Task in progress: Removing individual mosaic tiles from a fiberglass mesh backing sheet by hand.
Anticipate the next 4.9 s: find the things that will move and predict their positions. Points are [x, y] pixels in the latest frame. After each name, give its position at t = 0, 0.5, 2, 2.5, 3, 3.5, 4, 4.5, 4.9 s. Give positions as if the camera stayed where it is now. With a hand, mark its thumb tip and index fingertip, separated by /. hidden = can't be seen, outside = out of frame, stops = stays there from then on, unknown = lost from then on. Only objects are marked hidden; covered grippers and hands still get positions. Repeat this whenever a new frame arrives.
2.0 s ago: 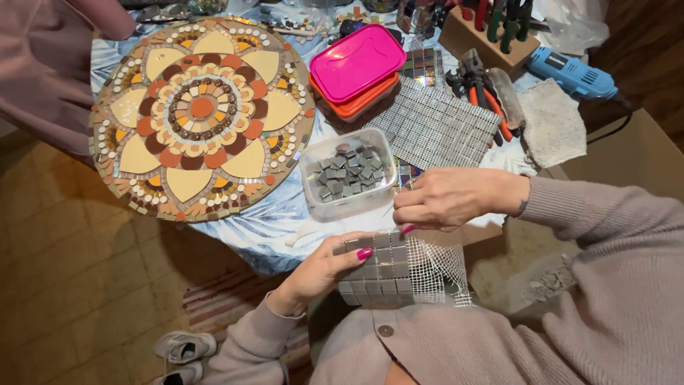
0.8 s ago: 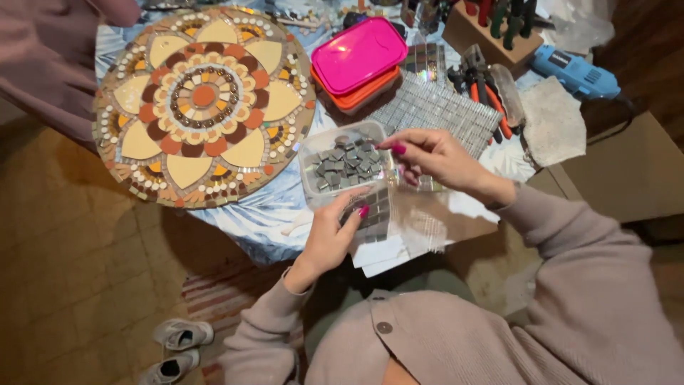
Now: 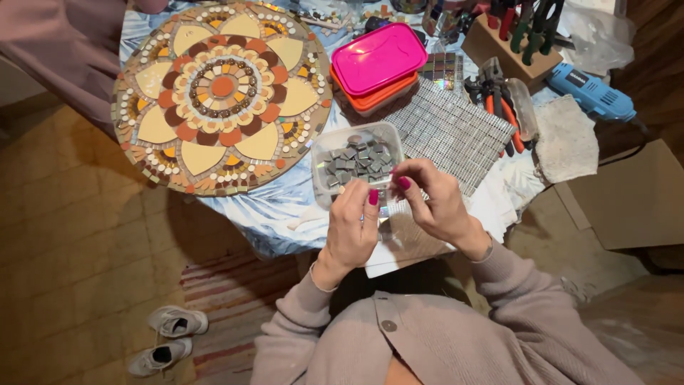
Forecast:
mesh-backed sheet of gray mosaic tiles: [385, 222] [385, 222] [385, 222] [385, 222] [385, 222] [385, 222] [357, 237] [356, 255] [363, 295]
small gray square tile: [393, 184] [386, 194] [400, 202] [396, 202] hidden hidden hidden hidden hidden
left hand: [377, 193]/[379, 207] [385, 200]/[382, 207] [398, 208]/[395, 211] [396, 209]/[394, 211] [346, 156]/[341, 160] [340, 212]/[315, 194] [337, 213]/[332, 209] [339, 209]/[334, 212] [348, 232]/[343, 225]
right hand: [400, 177]/[392, 168] [389, 191]/[386, 191] [408, 195]/[410, 198] [401, 198]/[408, 201] [402, 196]/[404, 205] [387, 187]/[401, 182] [385, 192]/[405, 171] [376, 208]/[375, 180] [396, 223]/[399, 227]

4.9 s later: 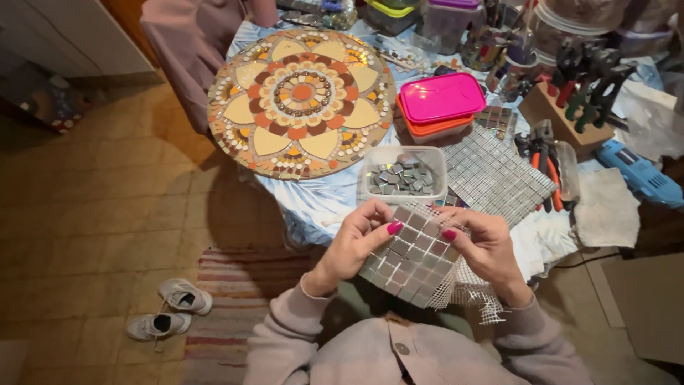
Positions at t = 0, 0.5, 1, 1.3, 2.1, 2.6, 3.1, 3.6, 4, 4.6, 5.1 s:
mesh-backed sheet of gray mosaic tiles: [417, 258] [415, 233] [421, 282] [422, 303] [427, 268] [423, 273] [422, 264] [425, 252] [419, 254] [417, 273] [420, 288]
small gray square tile: hidden hidden hidden hidden hidden hidden [425, 176] [429, 155] hidden hidden hidden
left hand: [399, 227]/[395, 221] [402, 220]/[412, 210] [418, 259]/[410, 261] [417, 280]/[420, 281] [418, 227]/[413, 237] [414, 227]/[414, 236] [403, 226]/[405, 237] [410, 241]/[411, 229] [416, 234]/[409, 224] [424, 255]/[412, 253] [422, 268]/[414, 273]
right hand: [442, 232]/[443, 238] [425, 204]/[447, 180] [409, 245]/[434, 234] [421, 250]/[427, 268] [413, 191]/[431, 216] [412, 192]/[433, 216] [426, 167]/[448, 193] [432, 163]/[425, 150] [413, 227]/[436, 222] [416, 239]/[436, 227] [424, 250]/[427, 250]

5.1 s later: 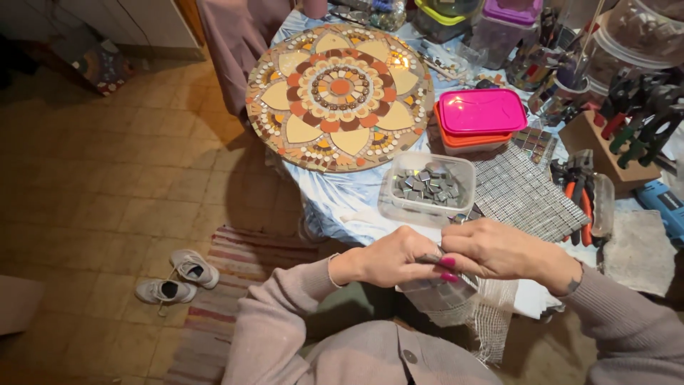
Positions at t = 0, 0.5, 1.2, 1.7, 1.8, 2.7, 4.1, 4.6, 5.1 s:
mesh-backed sheet of gray mosaic tiles: [446, 292] [440, 281] [446, 267] [429, 280] [417, 273] [437, 298] [439, 290] [436, 287] [445, 277]
small iridescent gray square tile: hidden hidden hidden [448, 221] [460, 210] [428, 192] stops
left hand: [445, 274]/[435, 278] [442, 264]/[443, 259] [437, 240]/[441, 246] [426, 245]/[429, 247] [411, 242]/[416, 244] [435, 289]/[439, 275] [431, 273]/[431, 264] [432, 274]/[439, 264] [438, 254]/[443, 251]
right hand: [449, 257]/[450, 258] [447, 233]/[463, 240] [441, 203]/[465, 227] [443, 210]/[459, 229] [460, 201]/[471, 217] [456, 198]/[430, 189] [432, 256]/[446, 249] [442, 240]/[455, 250] [441, 212]/[468, 242]

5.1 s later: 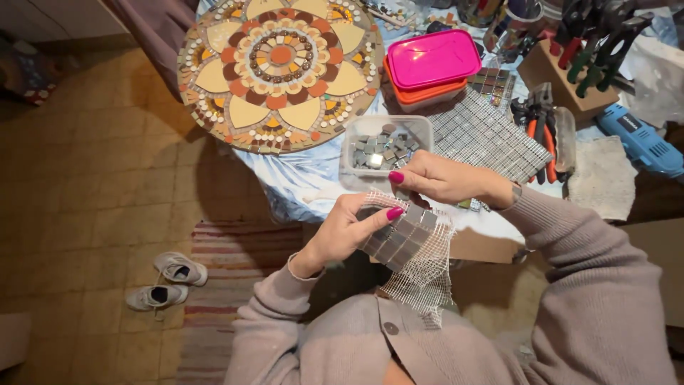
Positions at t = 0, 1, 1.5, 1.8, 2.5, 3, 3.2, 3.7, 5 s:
mesh-backed sheet of gray mosaic tiles: [407, 240] [394, 247] [399, 234] [393, 239] [400, 220] [402, 222] [404, 225] [401, 223] [389, 235]
small gray square tile: hidden hidden hidden [399, 205] hidden hidden hidden [444, 172] hidden
left hand: [396, 218]/[402, 213] [376, 226]/[385, 222] [389, 230]/[390, 213] [385, 230]/[392, 212] [381, 204]/[420, 202] [382, 205]/[407, 218] [379, 201]/[409, 217] [369, 198]/[398, 195] [378, 230]/[409, 220]
right hand: [393, 173]/[427, 199] [414, 146]/[428, 177] [407, 177]/[416, 161] [394, 219]/[408, 195] [384, 217]/[422, 213] [411, 210]/[418, 206] [423, 199]/[423, 210] [456, 162]/[433, 192] [421, 217]/[412, 213]

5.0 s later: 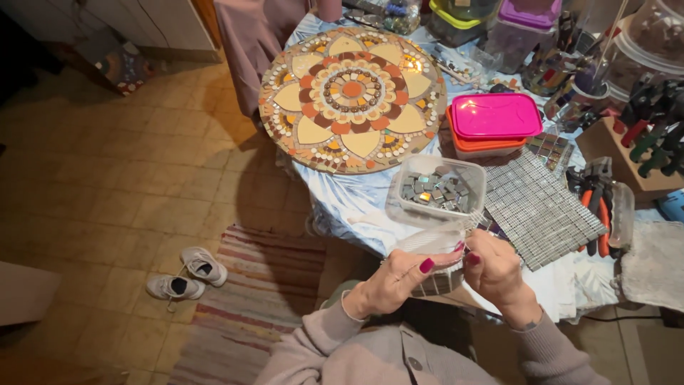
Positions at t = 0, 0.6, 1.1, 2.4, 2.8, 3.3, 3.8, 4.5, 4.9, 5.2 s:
mesh-backed sheet of gray mosaic tiles: [438, 267] [431, 257] [426, 257] [417, 247] [420, 249] [417, 252] [387, 232] [435, 251] [448, 255] [445, 242]
left hand: [433, 258]/[462, 256] [414, 221]/[443, 227] [394, 219]/[429, 218] [393, 230]/[432, 230] [396, 232]/[438, 239] [391, 228]/[420, 232] [341, 207]/[362, 200] [427, 220]/[459, 217] [389, 237]/[413, 205] [365, 244]/[389, 216]
right hand: [472, 257]/[460, 254] [476, 222]/[475, 243] [503, 188]/[492, 215] [423, 245]/[457, 247] [444, 241]/[437, 245] [460, 238]/[443, 250] [499, 211]/[483, 242] [453, 239]/[452, 229] [492, 221]/[493, 222] [498, 219]/[498, 222]

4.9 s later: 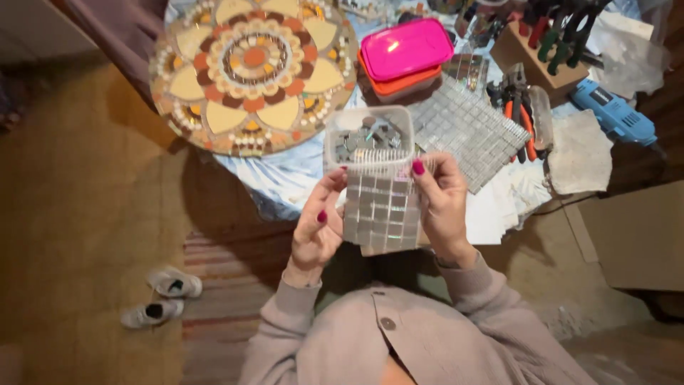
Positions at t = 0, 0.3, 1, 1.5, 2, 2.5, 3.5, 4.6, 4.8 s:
mesh-backed sheet of gray mosaic tiles: [382, 209] [375, 198] [362, 221] [366, 215] [373, 238] [371, 255] [390, 271] [374, 228] [377, 232]
left hand: [318, 209]/[338, 167] [296, 223]/[316, 186] [362, 222]/[379, 199] [362, 220]/[366, 185] [367, 230]/[376, 218] [368, 267]/[381, 248] [377, 266]/[390, 258] [365, 216]/[367, 210] [367, 231]/[370, 230]
right hand: [415, 162]/[416, 163] [419, 159]/[420, 162] [382, 187]/[390, 174] [381, 205]/[385, 181] [378, 200]/[385, 183] [378, 246]/[395, 231] [398, 238]/[409, 258] [363, 213]/[381, 183] [367, 224]/[385, 200]

